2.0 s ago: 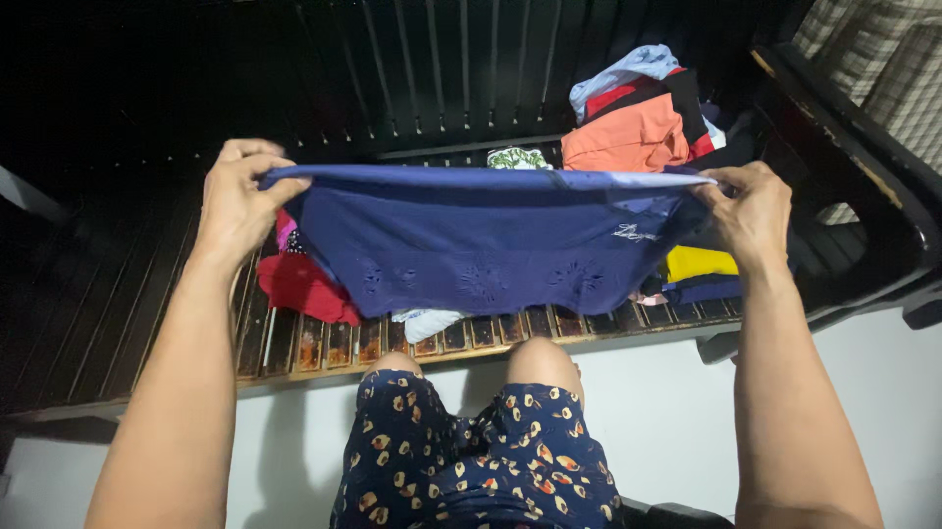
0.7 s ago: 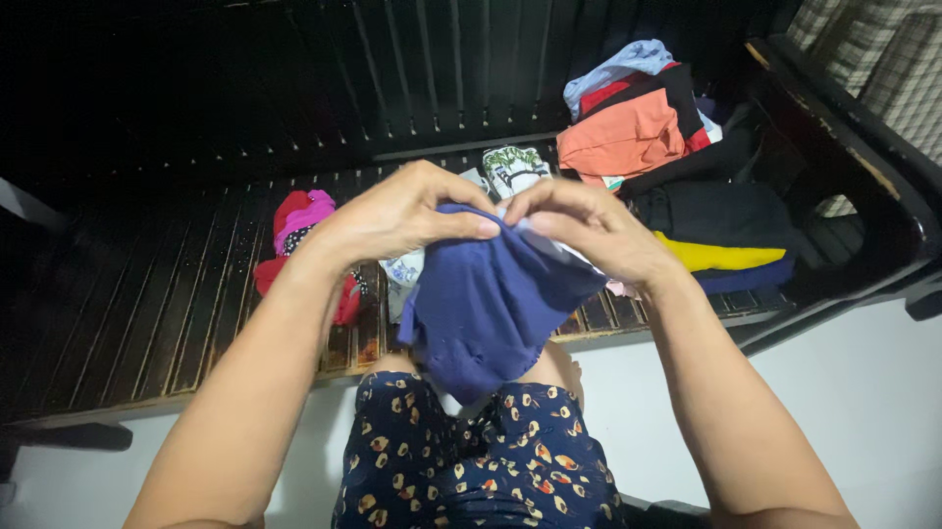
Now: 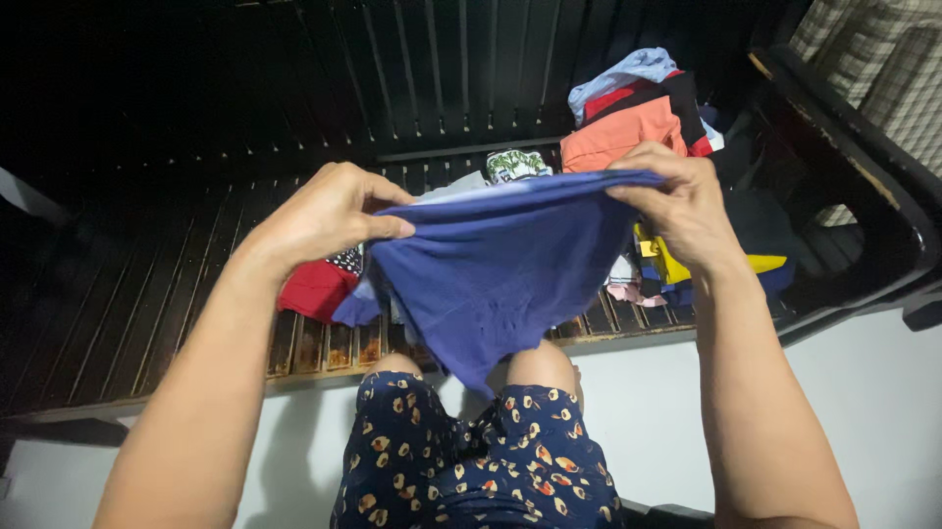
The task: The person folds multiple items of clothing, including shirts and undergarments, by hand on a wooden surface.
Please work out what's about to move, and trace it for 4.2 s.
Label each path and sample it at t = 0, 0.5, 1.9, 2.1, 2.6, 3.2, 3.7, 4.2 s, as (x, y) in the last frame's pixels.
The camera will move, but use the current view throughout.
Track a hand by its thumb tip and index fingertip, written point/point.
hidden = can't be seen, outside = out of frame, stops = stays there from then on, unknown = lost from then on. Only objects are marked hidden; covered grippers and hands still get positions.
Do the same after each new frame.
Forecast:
navy blue shirt: (503, 264) (475, 189) (488, 243) (483, 239) (731, 116) (735, 201) stops
white garment with blue flowers: (400, 265) (400, 265) (400, 265) (400, 265) (400, 265) (400, 265) (405, 190) (370, 111)
left hand: (410, 232)/(415, 200) (399, 126)/(397, 116) (470, 280)/(463, 250) (470, 290)/(461, 258) (452, 276)/(440, 257) (446, 278)/(438, 266) (419, 283)/(413, 275) (434, 254)/(408, 223)
right hand: (609, 199)/(603, 185) (586, 124)/(581, 107) (546, 259)/(571, 256) (535, 245)/(541, 245) (775, 126)/(797, 128) (555, 243)/(561, 234) (467, 273)/(463, 264) (480, 170)/(473, 166)

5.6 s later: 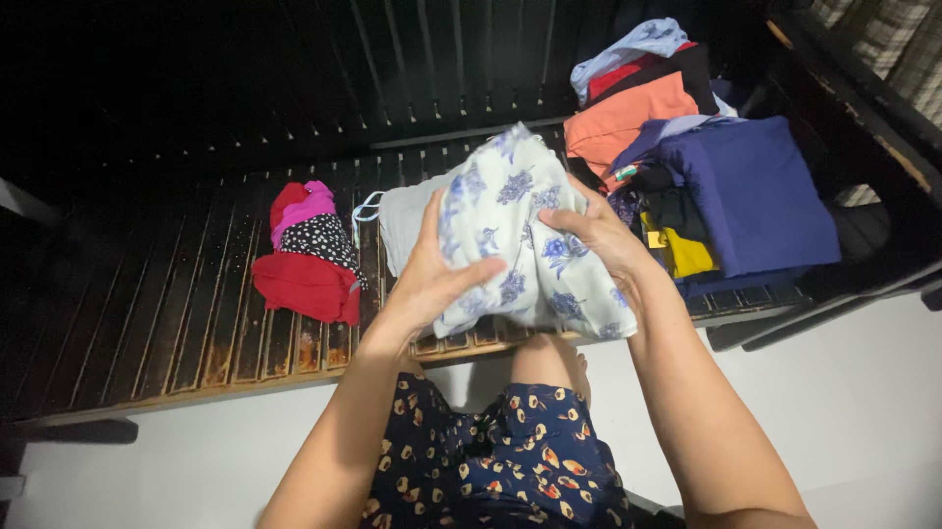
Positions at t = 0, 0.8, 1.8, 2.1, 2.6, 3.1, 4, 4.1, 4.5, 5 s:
white garment with blue flowers: (523, 235) (477, 266) (488, 252) (481, 306) (508, 241) (499, 234) (500, 311) (507, 297) (487, 252) (504, 315)
left hand: (500, 266)/(470, 197) (439, 219)/(475, 218) (450, 200)/(462, 198) (495, 247)/(504, 240) (444, 200)/(443, 228) (529, 204)/(522, 161) (386, 231)/(469, 229) (450, 247)/(487, 240) (469, 238)/(438, 202) (502, 271)/(505, 250)
right hand: (542, 219)/(530, 178) (491, 278)/(498, 173) (579, 187)/(597, 145) (513, 241)/(502, 199) (579, 148)/(585, 144) (517, 170)/(503, 162) (517, 244)/(501, 244) (516, 251)/(503, 243) (524, 240)/(546, 186) (522, 282)/(523, 256)

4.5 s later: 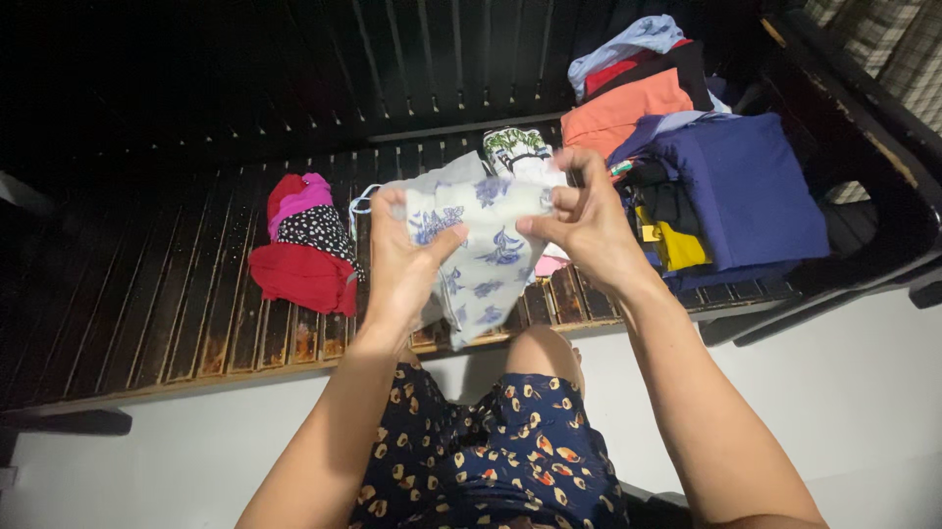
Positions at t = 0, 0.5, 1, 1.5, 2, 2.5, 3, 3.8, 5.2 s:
white garment with blue flowers: (483, 242) (499, 306) (711, 73) (756, 168) stops
white garment with green print: (523, 159) (523, 159) (523, 159) (523, 159) (523, 159) (523, 159) (517, 151) (438, 68) (352, 281)
light pink garment: (549, 266) (549, 266) (549, 266) (549, 266) (549, 266) (549, 266) (549, 266) (549, 266) (524, 231)
left hand: (465, 228)/(434, 191) (498, 262)/(501, 240) (442, 261)/(441, 254) (421, 249)/(421, 246) (443, 234)/(438, 220) (456, 259)/(447, 244) (447, 262)/(442, 254) (446, 262)/(426, 238) (453, 255)/(445, 241)
right hand: (521, 230)/(543, 176) (518, 272)/(519, 247) (781, 120)/(784, 118) (623, 221)/(637, 204) (497, 269)/(512, 267) (501, 256)/(508, 256) (536, 255)/(551, 227) (483, 187)/(486, 185) (530, 190)/(531, 165)

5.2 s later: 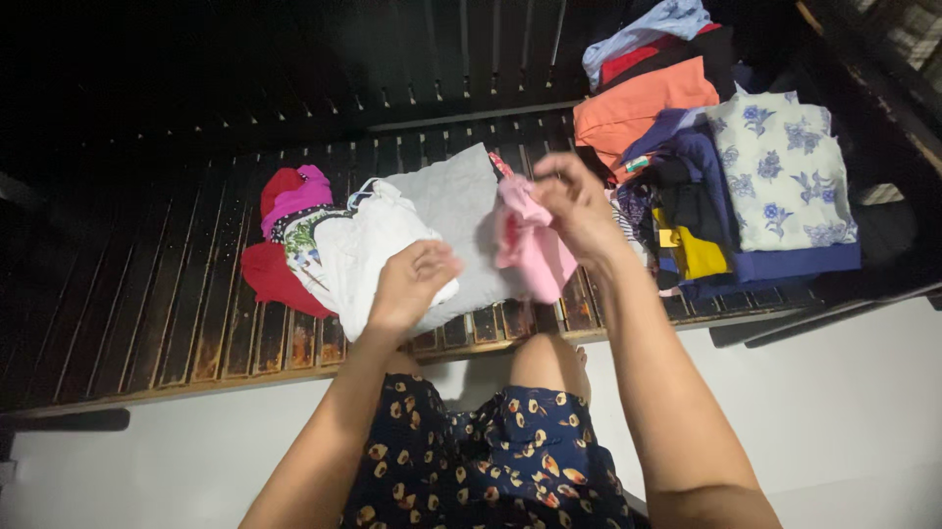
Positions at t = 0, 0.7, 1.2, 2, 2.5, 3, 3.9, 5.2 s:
light pink garment: (533, 242) (553, 325) (525, 325) (505, 331) (519, 293) (481, 338) (511, 318) (511, 314)
left hand: (459, 267)/(451, 252) (466, 309)/(474, 311) (431, 251)/(431, 241) (495, 296)/(454, 206) (507, 302)/(507, 277) (457, 258)/(437, 261) (480, 247)/(491, 225) (483, 254)/(491, 241)
right hand: (540, 200)/(542, 173) (617, 175)/(628, 153) (620, 168)/(631, 144) (515, 260)/(496, 272) (548, 194)/(516, 197) (508, 280)/(489, 255) (515, 275)/(505, 254) (529, 266)/(519, 250)

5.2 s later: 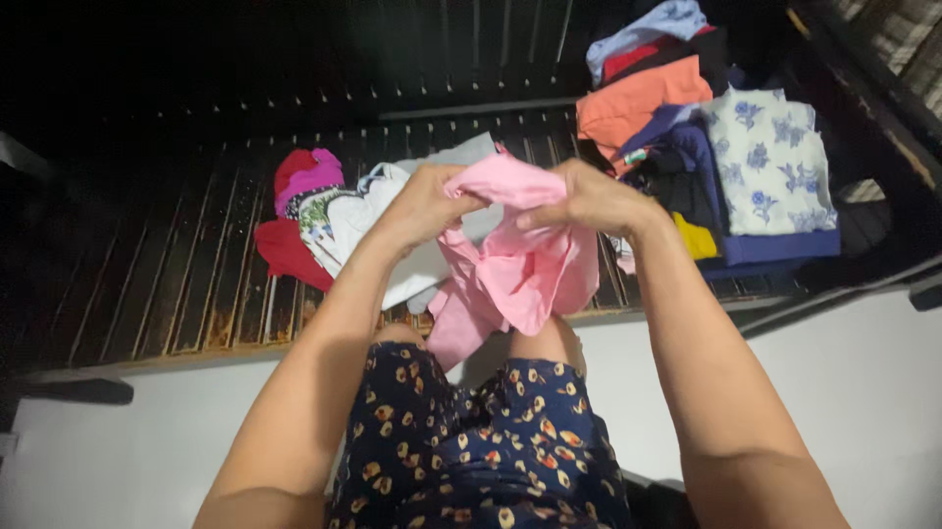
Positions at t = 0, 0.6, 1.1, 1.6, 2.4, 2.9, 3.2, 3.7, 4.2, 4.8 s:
light pink garment: (512, 257) (518, 237) (507, 232) (516, 242) (517, 264) (516, 263) (523, 255) (492, 221) (502, 202) (492, 211)
left hand: (486, 203)/(494, 193) (501, 203)/(490, 141) (499, 197)/(504, 166) (472, 201)/(490, 183) (506, 214)/(515, 195) (517, 226)/(528, 200) (513, 265)/(527, 225) (472, 146)/(504, 138) (487, 193)/(466, 182) (452, 167)/(462, 155)
right hand: (529, 216)/(520, 204) (526, 181)/(514, 175) (527, 200)/(526, 200) (537, 206)/(524, 180) (531, 242)/(536, 222) (529, 244)/(510, 210) (552, 199)/(527, 174) (530, 274)/(523, 264) (579, 171)/(522, 165) (558, 182)/(541, 178)

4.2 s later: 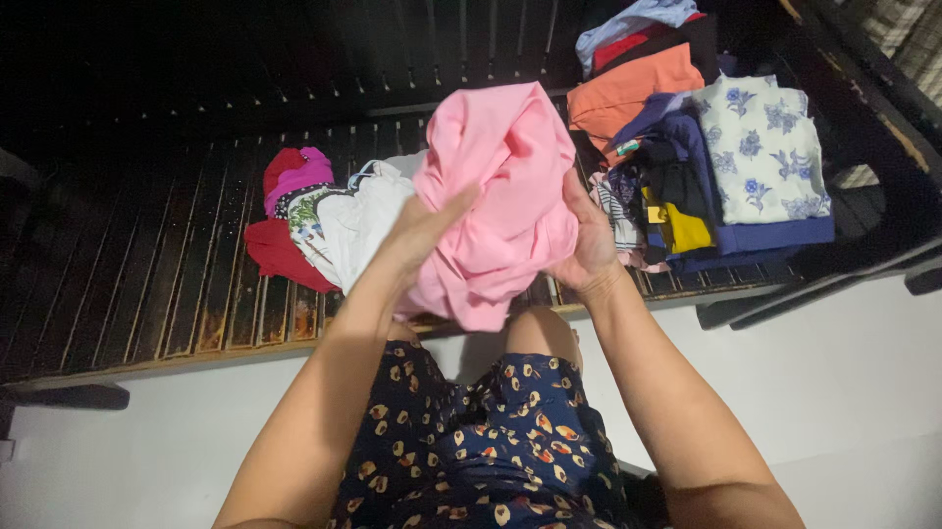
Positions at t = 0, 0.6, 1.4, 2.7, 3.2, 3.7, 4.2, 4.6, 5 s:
light pink garment: (493, 203) (483, 212) (471, 243) (536, 183) (466, 231) (488, 193) (522, 243) (518, 253) (488, 272)
left hand: (477, 194)/(457, 184) (441, 170)/(451, 157) (456, 170)/(438, 167) (512, 229)/(470, 156) (461, 128)/(447, 171) (369, 140)/(356, 127) (535, 240)/(515, 206) (496, 187)/(481, 178) (494, 177)/(477, 167)
right hand: (569, 171)/(512, 166) (550, 181)/(533, 177) (518, 238)/(499, 207) (589, 123)/(560, 110) (496, 234)/(504, 201) (600, 152)/(577, 158) (550, 162)/(528, 181) (560, 167)/(567, 175) (537, 205)/(518, 209)

